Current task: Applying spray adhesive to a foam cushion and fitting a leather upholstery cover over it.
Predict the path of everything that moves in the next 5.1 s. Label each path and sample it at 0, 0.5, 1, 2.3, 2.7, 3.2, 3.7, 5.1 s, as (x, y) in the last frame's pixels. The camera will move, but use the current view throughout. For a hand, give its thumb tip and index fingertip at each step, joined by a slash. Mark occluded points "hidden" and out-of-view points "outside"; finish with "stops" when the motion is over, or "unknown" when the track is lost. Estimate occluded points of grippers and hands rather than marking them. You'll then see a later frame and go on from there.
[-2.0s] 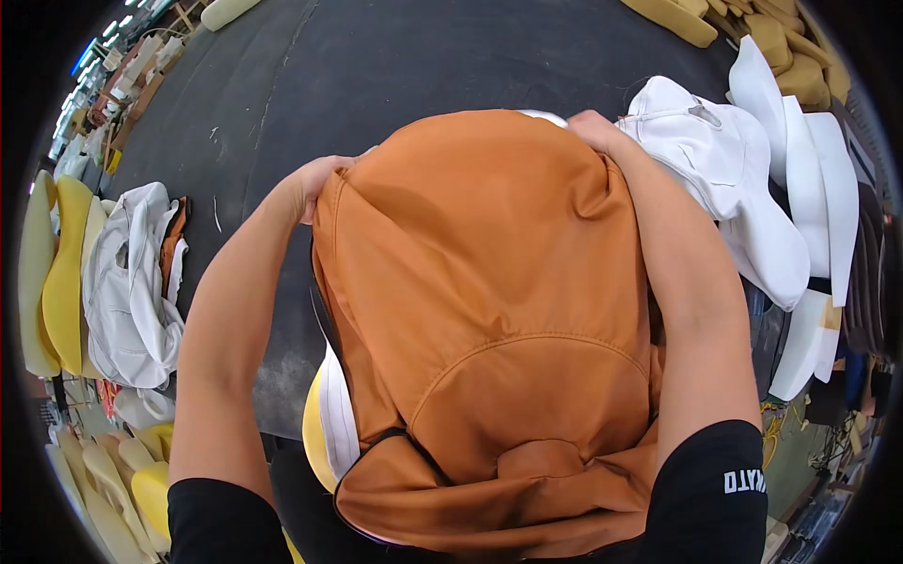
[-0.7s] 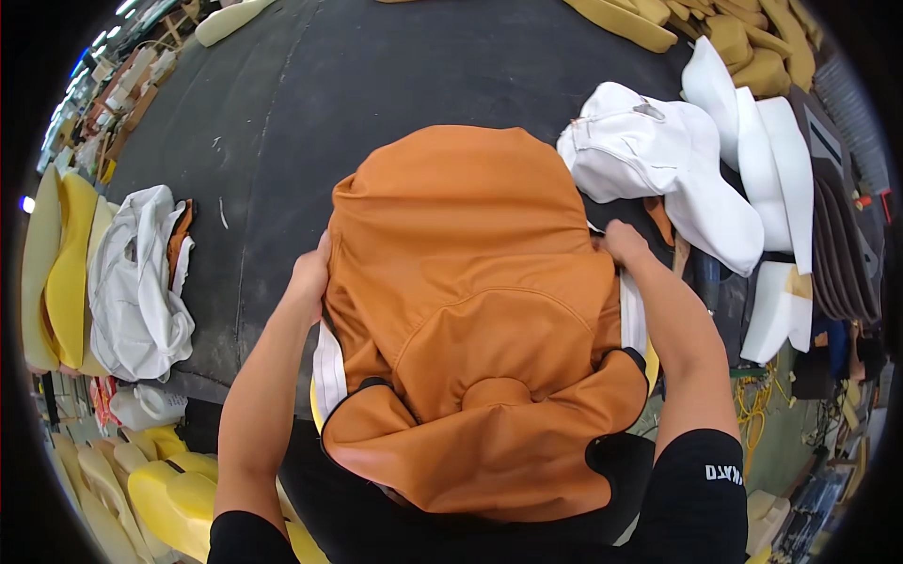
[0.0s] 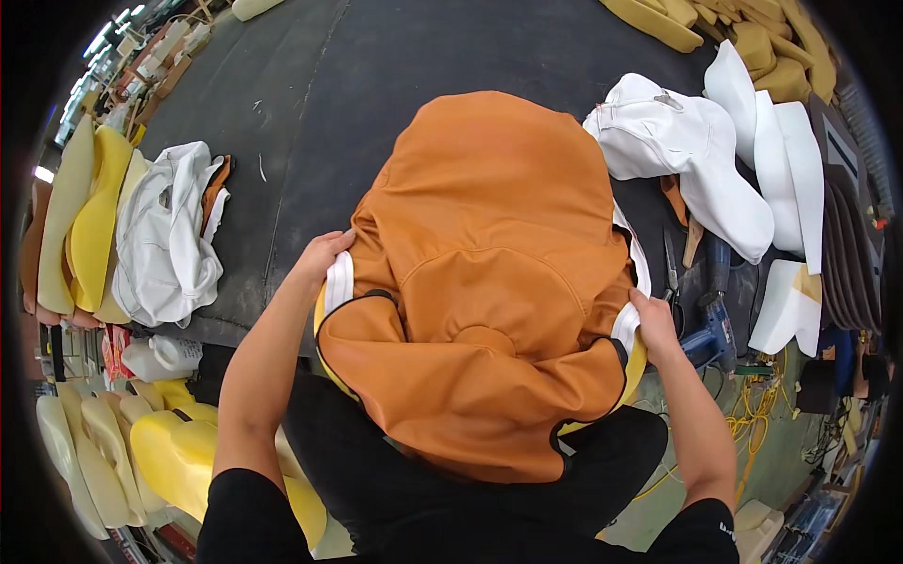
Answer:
orange leather cover with white lining: (483, 282) (483, 288) (495, 273) (495, 272) (492, 270) (500, 271) (493, 273) (500, 264)
yellow foam seat cushion: (632, 367) (576, 411) stops
left hand: (355, 232)/(360, 239) (374, 268)/(378, 265) (341, 199)/(328, 219) (387, 182)/(375, 203) (378, 169)/(382, 193) (380, 183)/(387, 192) (382, 174)/(365, 200) (394, 178)/(402, 197)
right hand: (633, 288)/(626, 302) (625, 289)/(618, 284) (653, 265)/(661, 272) (618, 209)/(627, 225) (611, 200)/(602, 218) (620, 211)/(612, 216) (615, 235)/(622, 239) (620, 206)/(610, 217)

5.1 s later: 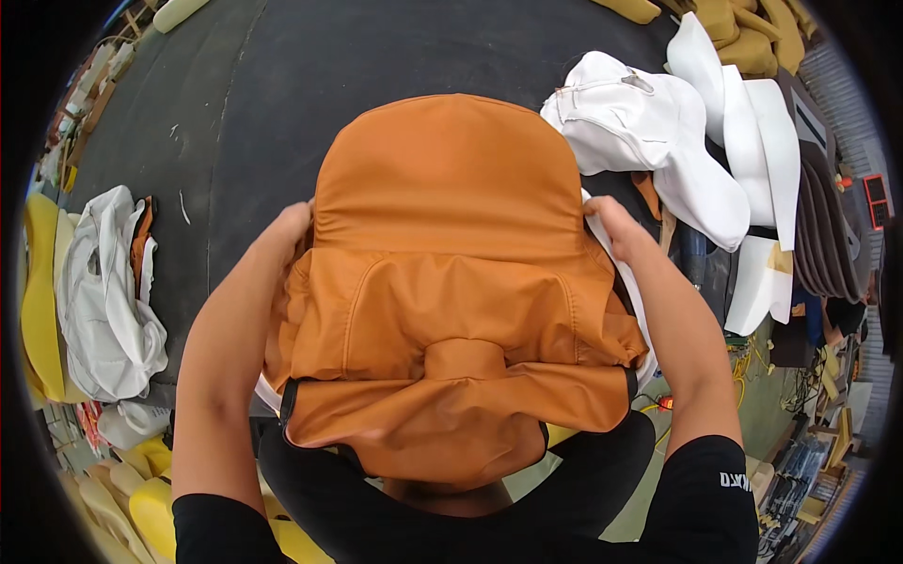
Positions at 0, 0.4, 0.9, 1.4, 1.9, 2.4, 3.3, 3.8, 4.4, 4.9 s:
orange leather cover with white lining: (454, 285) (440, 288) (444, 288) (449, 289) (445, 291) (443, 270) outside outside outside outside
yellow foam seat cushion: (560, 436) (560, 436) (560, 436) hidden hidden hidden (279, 380) (461, 369) (453, 362) (457, 295)
left hand: (322, 202)/(334, 221) (309, 219)/(293, 237) (326, 217)/(320, 241) (315, 221)/(308, 226) (321, 211)/(327, 229) (260, 181)/(285, 179) outside unknown
right hand: (581, 205)/(570, 215) (568, 204)/(575, 217) (570, 210)/(564, 223) (559, 199)/(559, 213) (549, 212)/(549, 221) (597, 169)/(583, 169) (746, 485)/(762, 432) (791, 442)/(759, 425) (788, 449)/(756, 427) (768, 472)/(746, 450)

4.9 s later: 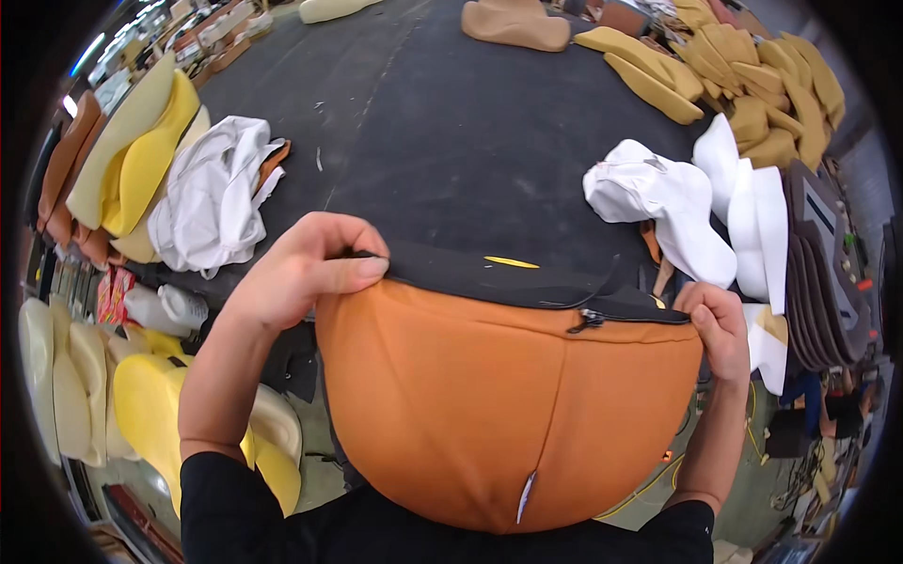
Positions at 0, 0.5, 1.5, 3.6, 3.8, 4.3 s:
orange leather cover with white lining: (508, 395) (523, 397) (518, 401) (507, 385) (495, 378) (518, 265)
yellow foam seat cushion: (511, 262) (529, 258) (527, 268) (571, 274) (559, 274) hidden
left hand: (382, 279)/(367, 278) (508, 304)/(455, 313) (356, 277)/(399, 285) (357, 252)/(346, 263) (357, 241)/(345, 257) (410, 128)/(416, 134)
right hand: (693, 306)/(685, 322) (633, 329)/(656, 334) (686, 338)/(673, 344) (663, 320)/(645, 328) (656, 304)/(636, 311) (671, 192)/(659, 202)

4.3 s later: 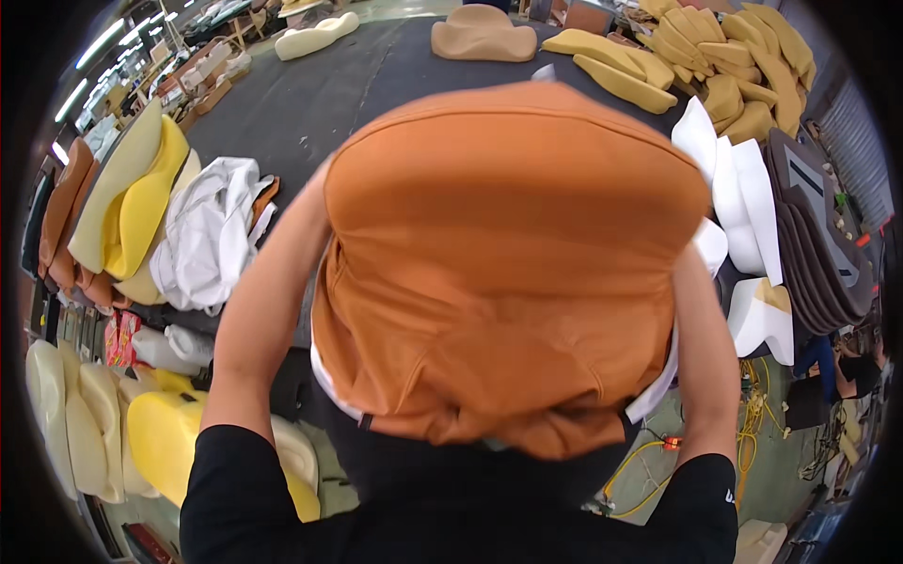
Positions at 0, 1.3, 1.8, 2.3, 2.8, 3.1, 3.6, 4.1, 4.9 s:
orange leather cover with white lining: (505, 268) (490, 303) (490, 303) (490, 303) (489, 298) (501, 290) (495, 218) (515, 174) (515, 174)
yellow foam seat cushion: hidden hidden hidden hidden hidden (575, 375) (575, 375) (495, 326) (511, 277)
left hand: (387, 149)/(394, 155) (384, 164)/(395, 174) (376, 216)/(382, 219) (352, 293)/(350, 283) (405, 388)/(411, 379) (408, 225)/(407, 215) (409, 243)/(400, 202) (384, 345)/(363, 306) (376, 243)/(376, 231)
right hand: (651, 177)/(642, 189) (639, 171)/(631, 167) (600, 218)/(595, 233) (623, 298)/(633, 287) (536, 390)/(532, 404) (606, 217)/(601, 236) (582, 227)/(599, 202) (618, 316)/(643, 298) (623, 507)/(629, 511)

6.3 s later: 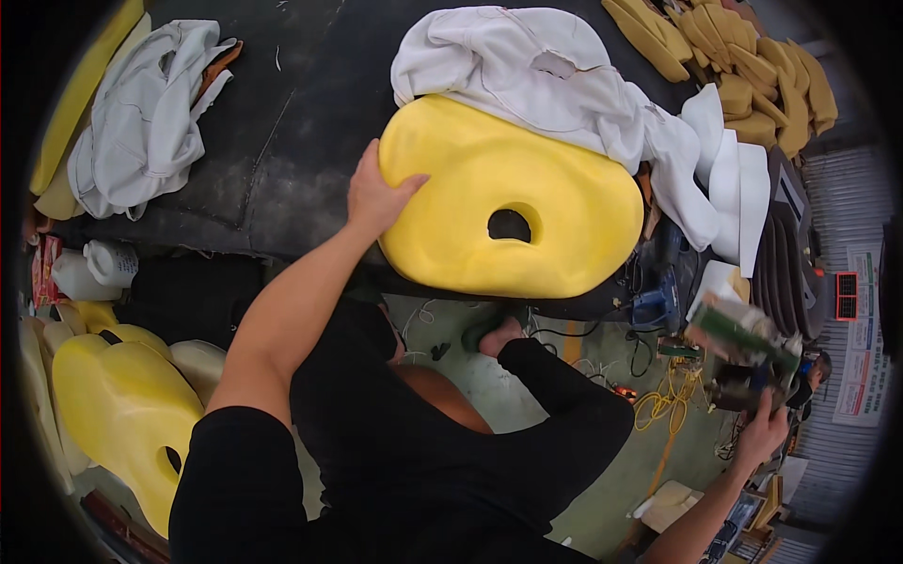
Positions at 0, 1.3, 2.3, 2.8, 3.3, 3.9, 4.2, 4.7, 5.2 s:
yellow foam seat cushion: (508, 197) (456, 208) (444, 229) (442, 233) (438, 228) (440, 233) stops
adhesive spray gun wrapped in green wire: (745, 355) (580, 267) (546, 365) (503, 386) (490, 374) (498, 385) (509, 385) (499, 387) (503, 392)
left hand: (420, 174)/(373, 141) (417, 251)/(417, 274) (434, 272)/(409, 283) (442, 284)/(408, 281) stops
right hand: (766, 389)/(762, 390) (596, 268)/(621, 243) (568, 360)/(567, 329) (526, 370)/(522, 352) (511, 360)/(515, 351) (523, 372)/(526, 363) (531, 372)/(535, 363) (523, 375)/(526, 367) (523, 384)/(529, 377)

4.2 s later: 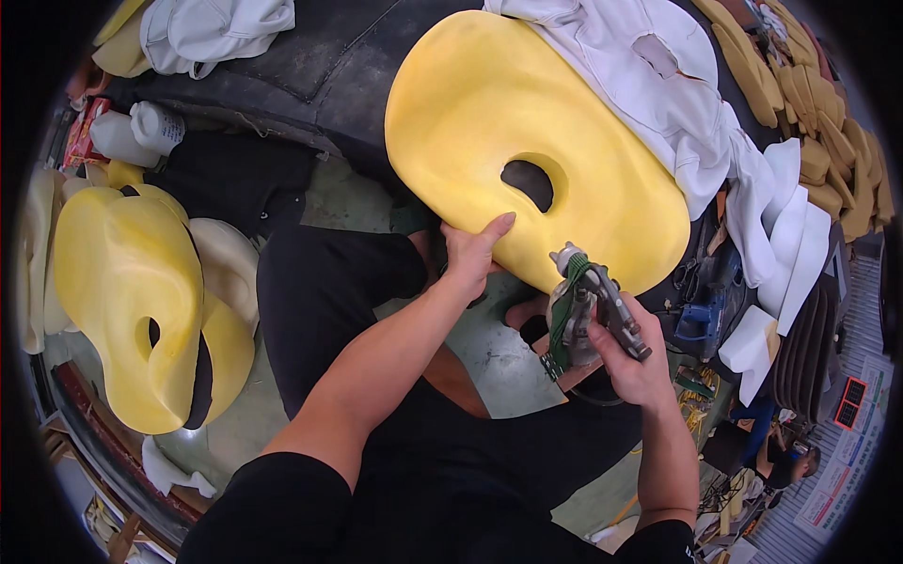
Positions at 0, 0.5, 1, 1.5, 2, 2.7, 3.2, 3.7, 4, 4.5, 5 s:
adhesive spray gun wrapped in green wire: (590, 313) (577, 311) (576, 318) (569, 306) (574, 310) (581, 294) (566, 296) (565, 306) (569, 297) (567, 293) (563, 289)
right hand: (591, 328)/(597, 320) (582, 328)/(589, 320) (578, 340)/(586, 333) (573, 327)/(580, 321) (580, 330)/(587, 324) (586, 312)/(591, 307) (568, 320)/(576, 313) (567, 325)/(574, 317) (577, 316)/(579, 305) (571, 314)/(577, 301) (566, 306)/(572, 295)

